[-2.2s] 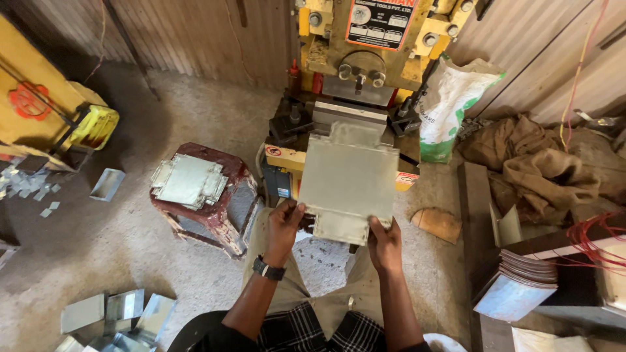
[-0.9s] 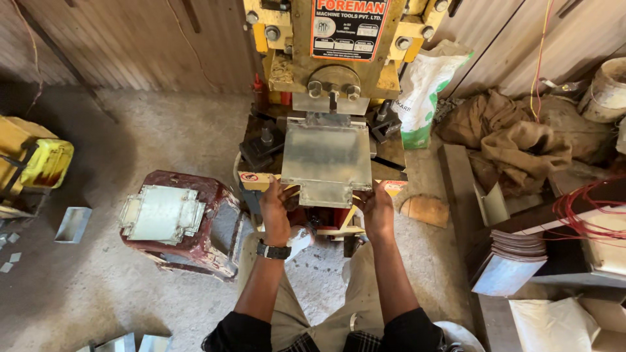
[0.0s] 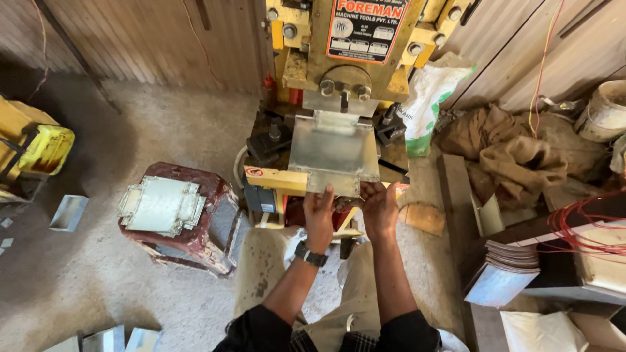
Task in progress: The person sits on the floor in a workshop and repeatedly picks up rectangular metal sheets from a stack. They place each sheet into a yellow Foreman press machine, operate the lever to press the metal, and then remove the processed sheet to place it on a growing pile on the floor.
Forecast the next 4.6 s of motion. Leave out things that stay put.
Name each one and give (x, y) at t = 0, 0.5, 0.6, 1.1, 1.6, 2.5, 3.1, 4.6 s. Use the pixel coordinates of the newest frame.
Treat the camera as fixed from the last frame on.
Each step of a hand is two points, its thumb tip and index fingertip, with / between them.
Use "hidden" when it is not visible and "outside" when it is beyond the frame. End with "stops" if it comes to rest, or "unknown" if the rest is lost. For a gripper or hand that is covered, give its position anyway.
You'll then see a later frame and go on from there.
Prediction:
galvanized metal sheet: (334, 153) (372, 217) (358, 236) (331, 157) (333, 156) (342, 127) (372, 162) (334, 146)
left hand: (329, 188)/(330, 191) (320, 189)/(331, 186) (316, 186)/(326, 188) (295, 171)/(300, 175) (291, 166)/(296, 164) (264, 157)/(305, 153) (273, 187)/(304, 186) (273, 197)/(300, 200)
right hand: (399, 180)/(365, 175) (413, 206)/(391, 189) (400, 209)/(383, 196) (374, 175)/(372, 164) (380, 171)/(373, 162) (404, 168)/(367, 155) (390, 193)/(388, 190) (336, 168)/(329, 177)

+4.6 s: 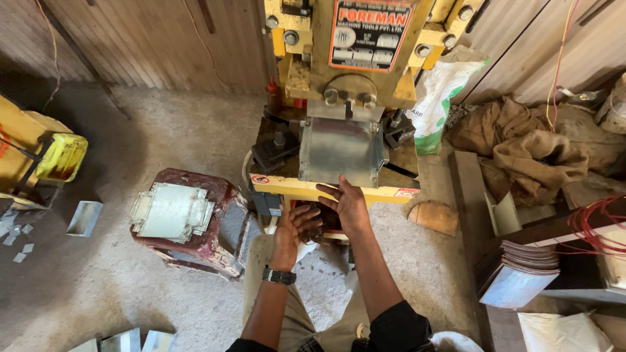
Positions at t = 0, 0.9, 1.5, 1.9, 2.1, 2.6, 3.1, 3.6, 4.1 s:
galvanized metal sheet: (340, 153) (323, 168) (339, 149) (342, 143) (340, 141) (340, 145) (342, 144) (322, 172) (258, 221)
left hand: (280, 206)/(308, 207) (258, 185)/(299, 193) (332, 166)/(332, 170) (307, 163)/(301, 159) (303, 161)/(297, 163) (302, 164)/(296, 163) (319, 162)/(310, 144) (276, 199)/(265, 184) (197, 267)/(193, 251)
right hand: (344, 175)/(337, 184) (361, 177)/(362, 183) (380, 183)/(375, 164) (374, 171)/(382, 162) (374, 169)/(380, 169) (375, 170)/(379, 170) (375, 174)/(384, 155) (374, 210)/(376, 207) (315, 242)/(313, 237)

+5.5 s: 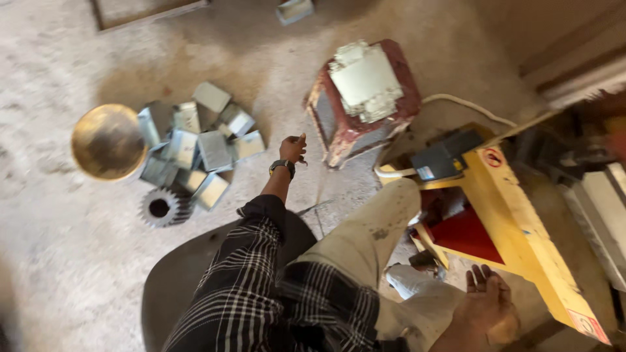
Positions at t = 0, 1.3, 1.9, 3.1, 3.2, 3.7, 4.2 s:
galvanized metal sheet: (364, 80) (356, 76) (354, 87) (571, 248) (577, 254) (587, 242) (585, 243)
left hand: (307, 131)/(305, 138) (372, 140)/(382, 110) (346, 102)/(329, 110) (501, 221)/(501, 221) (512, 225)/(514, 224) (535, 208)/(530, 209) (522, 209)/(518, 214)
right hand: (495, 280)/(495, 277) (470, 277)/(468, 271) (477, 276)/(475, 271) (544, 316)/(541, 305) (550, 320)/(548, 310) (562, 302)/(557, 294) (561, 306)/(556, 296)

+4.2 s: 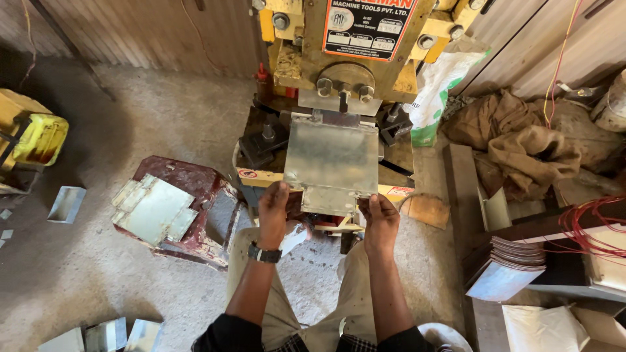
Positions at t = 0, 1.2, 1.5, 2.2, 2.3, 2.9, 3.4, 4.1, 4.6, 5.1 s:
galvanized metal sheet: (333, 160) (337, 151) (360, 155) (334, 159) (333, 153) (335, 153) (341, 136) (354, 147) (330, 146) (336, 143)
left hand: (285, 188)/(291, 189) (326, 197)/(320, 181) (331, 186)/(331, 177) (280, 172)/(291, 174) (286, 174)/(291, 178) (273, 164)/(297, 167) (273, 165)/(303, 164) (302, 223)/(314, 226) stops
right hand: (375, 198)/(368, 196) (403, 193)/(372, 185) (414, 197)/(384, 186) (380, 182)/(378, 174) (378, 173)/(377, 166) (402, 173)/(380, 160) (405, 172)/(376, 161) (376, 187)/(375, 183) (336, 178)/(318, 183) (335, 171)/(319, 179)

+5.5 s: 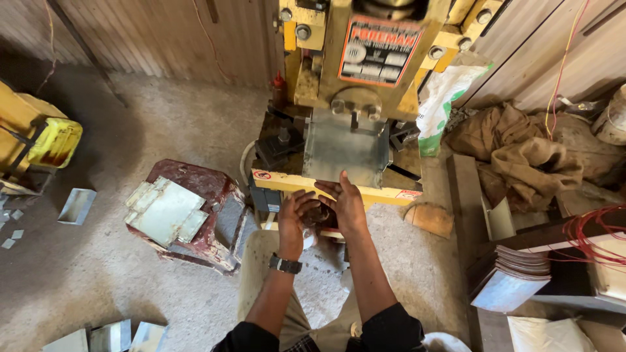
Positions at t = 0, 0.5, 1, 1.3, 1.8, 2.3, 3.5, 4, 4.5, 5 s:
galvanized metal sheet: (345, 150) (345, 140) (351, 183) (342, 149) (343, 143) (344, 146) (291, 194) (159, 339) outside outside
left hand: (288, 194)/(304, 190) (291, 184)/(312, 182) (316, 170)/(330, 169) (330, 162)/(330, 163) (305, 160)/(299, 159) (306, 162)/(300, 163) (247, 238)/(238, 220) outside outside outside
right hand: (346, 171)/(330, 176) (348, 157)/(340, 164) (406, 171)/(376, 166) (379, 185)/(374, 171) (376, 173)/(381, 173) (377, 173)/(381, 174) (340, 225)/(338, 217) (335, 223)/(333, 217) (331, 231)/(329, 228) (337, 231)/(334, 230)

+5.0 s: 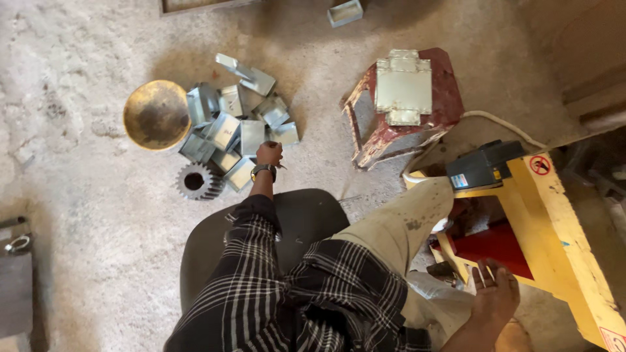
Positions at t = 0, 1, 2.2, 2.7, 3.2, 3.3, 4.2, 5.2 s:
galvanized metal sheet: (403, 88) (393, 82) (402, 92) (507, 116) (591, 237) (603, 251) (625, 258) (622, 252)
left hand: (281, 139)/(279, 142) (376, 96)/(364, 104) (385, 100)/(379, 100) (447, 118)/(440, 119) (525, 209)/(527, 205) (543, 219)/(544, 214) (577, 218)/(570, 225) (577, 216)/(564, 223)
right hand: (504, 271)/(501, 266) (492, 276)/(488, 272) (495, 268)/(492, 265) (519, 252)/(512, 240) (577, 319)/(577, 304) (592, 330)/(592, 316) (609, 335)/(605, 326) (610, 334)/(606, 322)

